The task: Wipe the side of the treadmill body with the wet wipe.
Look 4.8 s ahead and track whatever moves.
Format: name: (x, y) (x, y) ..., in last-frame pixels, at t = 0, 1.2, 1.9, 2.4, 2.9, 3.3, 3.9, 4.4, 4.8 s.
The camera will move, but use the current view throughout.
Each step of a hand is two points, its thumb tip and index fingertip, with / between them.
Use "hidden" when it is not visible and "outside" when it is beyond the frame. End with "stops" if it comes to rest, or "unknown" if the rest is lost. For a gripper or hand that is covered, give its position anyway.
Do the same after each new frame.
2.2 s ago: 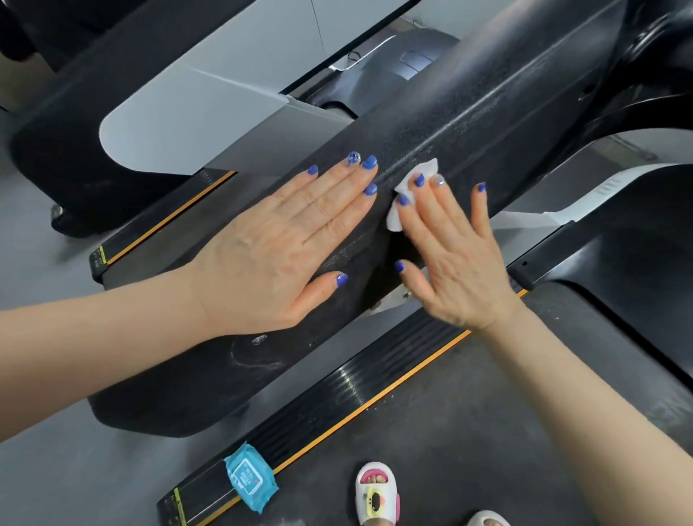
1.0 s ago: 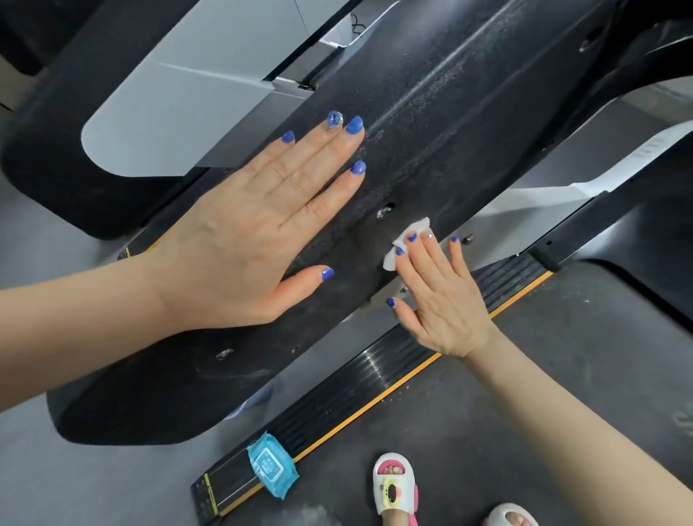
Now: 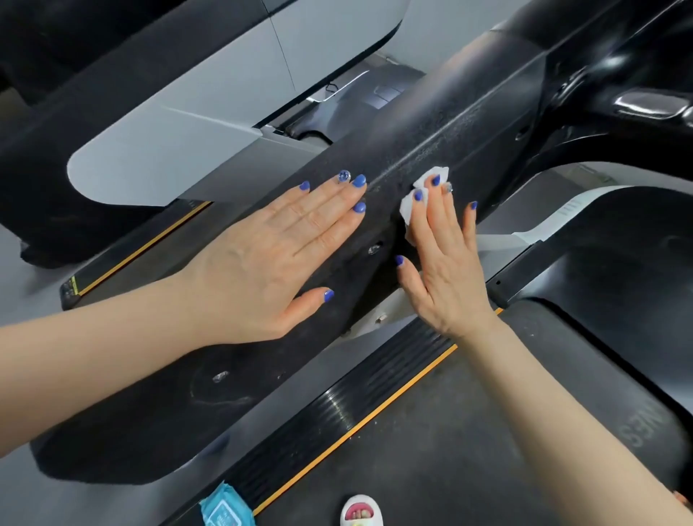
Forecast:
white wet wipe: (423, 191) (408, 255) (439, 240) (449, 228) (440, 158) (449, 145) (478, 142) (460, 171) (456, 209)
left hand: (333, 274)/(354, 197) (371, 223)/(412, 161) (367, 222)/(409, 168) (369, 219)/(403, 149) (373, 212)/(401, 140) (368, 216)/(396, 140) (430, 182)/(461, 107) (424, 189)/(458, 122) (421, 189)/(456, 125)
right hand: (402, 248)/(425, 184) (372, 286)/(415, 248) (399, 267)/(445, 232) (418, 256)/(455, 219) (411, 215)/(447, 152) (413, 204)/(454, 136) (446, 206)/(480, 136) (426, 230)/(462, 168) (432, 256)/(452, 204)

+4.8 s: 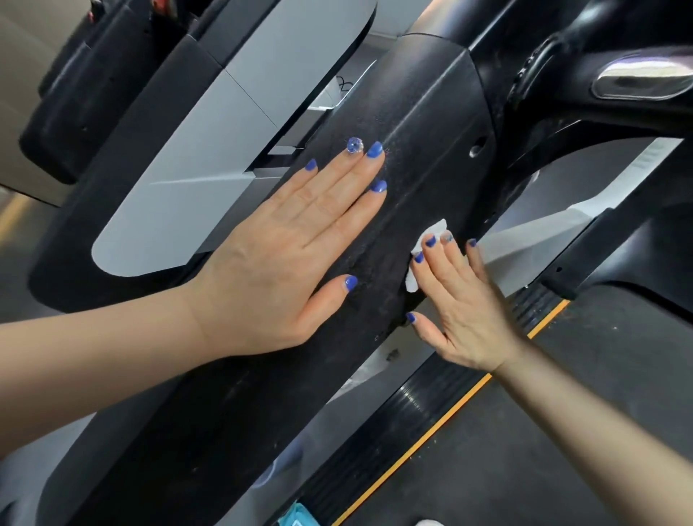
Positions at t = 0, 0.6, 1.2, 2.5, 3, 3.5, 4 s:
white wet wipe: (426, 245) (467, 193) (449, 119) (484, 57) outside (518, 15) (534, 53)
left hand: (345, 256)/(368, 174) (344, 255)/(373, 173) (344, 257)/(371, 170) (356, 171)/(387, 111) (367, 126)/(402, 76) stops
right hand: (410, 302)/(415, 243) (433, 248)/(468, 180) (411, 185)/(457, 108) (493, 48)/(491, 45) (467, 3)/(472, 9) (547, 8)/(516, 21) (581, 104)/(530, 102)

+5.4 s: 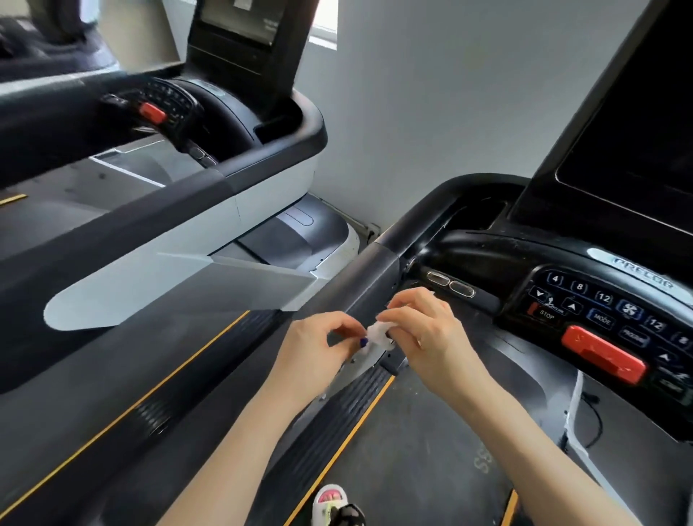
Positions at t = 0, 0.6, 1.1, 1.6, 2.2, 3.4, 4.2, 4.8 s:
white wet wipe: (378, 334) outside outside outside (80, 524) (109, 503) (118, 482) (103, 512)
left hand: (359, 340)/(366, 335) outside outside outside (65, 525)/(67, 512) (99, 525)/(117, 480) outside/(132, 477) outside/(124, 500)
right hand: (396, 324)/(384, 320) outside outside (97, 500)/(87, 494) (102, 456)/(103, 440) (147, 437)/(146, 416) (152, 432)/(158, 416) (141, 433)/(152, 422)

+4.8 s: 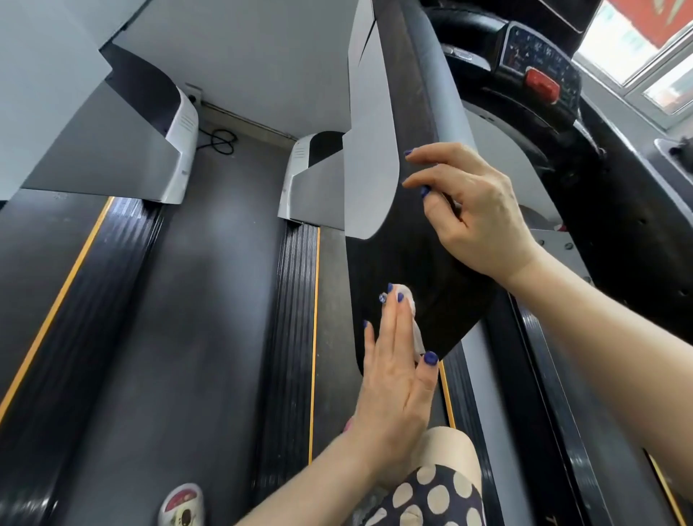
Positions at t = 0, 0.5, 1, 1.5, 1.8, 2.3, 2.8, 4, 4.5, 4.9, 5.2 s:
white wet wipe: (409, 307) (394, 316) (368, 321) (362, 300) (360, 284) (361, 268) (363, 261) (419, 251) (425, 247) (421, 201) (420, 198)
left hand: (432, 350)/(404, 294) (414, 350)/(389, 301) (380, 347)/(367, 307) (377, 312)/(360, 282) (373, 299)/(357, 270) (373, 284)/(358, 255) (374, 278)/(358, 248) (413, 283)/(415, 234) (415, 275)/(423, 229) (404, 234)/(419, 191) (408, 227)/(420, 186)
right hand: (431, 185)/(410, 185) (392, 225)/(387, 231) (393, 223)/(391, 231) (395, 220)/(393, 229) (393, 221)/(392, 230) (395, 221)/(392, 229) (407, 204)/(402, 216) (448, 170)/(434, 145) (456, 148)/(439, 125) (426, 107)/(404, 93) (446, 109)/(426, 97)

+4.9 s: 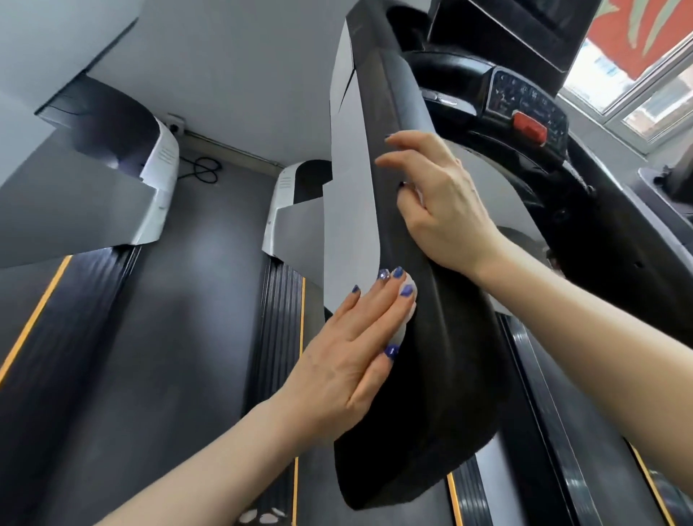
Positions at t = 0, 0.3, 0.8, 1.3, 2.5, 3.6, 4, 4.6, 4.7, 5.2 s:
white wet wipe: (406, 299) (404, 295) (412, 264) (402, 292) (336, 308) (344, 274) (356, 262) (369, 236) (377, 254) (399, 245)
left hand: (387, 341)/(403, 286) (392, 331)/(404, 279) (400, 299)/(411, 249) (393, 330)/(397, 278) (340, 334)/(337, 298) (361, 297)/(346, 264) (372, 290)/(355, 253) (382, 264)/(369, 225) (386, 287)/(377, 243) (387, 276)/(398, 229)
right hand: (409, 187)/(383, 168) (432, 187)/(408, 171) (436, 189)/(413, 177) (406, 184)/(381, 179) (355, 200)/(341, 201) (359, 198)/(348, 202) (363, 185)/(351, 187) (402, 176)/(382, 173) (410, 177)/(392, 173) (391, 162)/(380, 168)

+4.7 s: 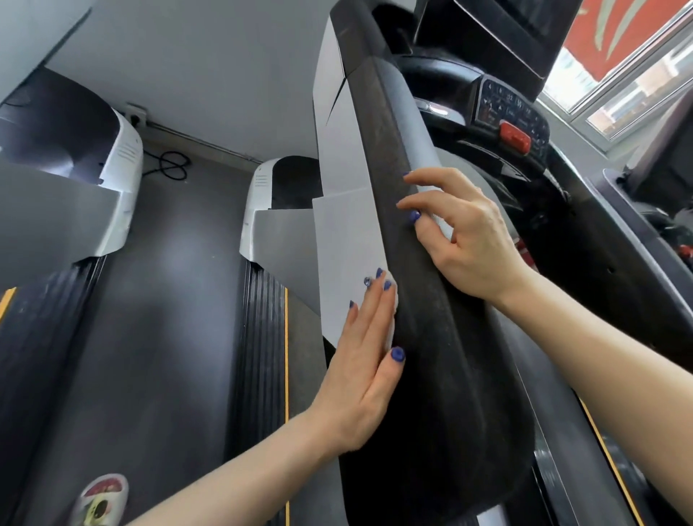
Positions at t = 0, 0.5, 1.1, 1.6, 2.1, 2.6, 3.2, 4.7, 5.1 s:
white wet wipe: (390, 297) (414, 289) (368, 234) (355, 273) (335, 279) (330, 256) (346, 261) (382, 242) (370, 242)
left hand: (403, 337)/(387, 282) (403, 324)/(411, 270) (383, 263)/(372, 226) (360, 299)/(349, 266) (346, 305)/(331, 270) (335, 270)/(322, 247) (356, 290)/(343, 254) (375, 272)/(375, 228) (365, 256)/(371, 233)
right hand: (422, 214)/(402, 208) (401, 196)/(385, 197) (388, 191)/(375, 186) (383, 193)/(363, 194) (381, 199)/(362, 199) (380, 196)/(361, 198) (378, 194)/(362, 198) (417, 196)/(399, 184) (427, 218)/(412, 201)

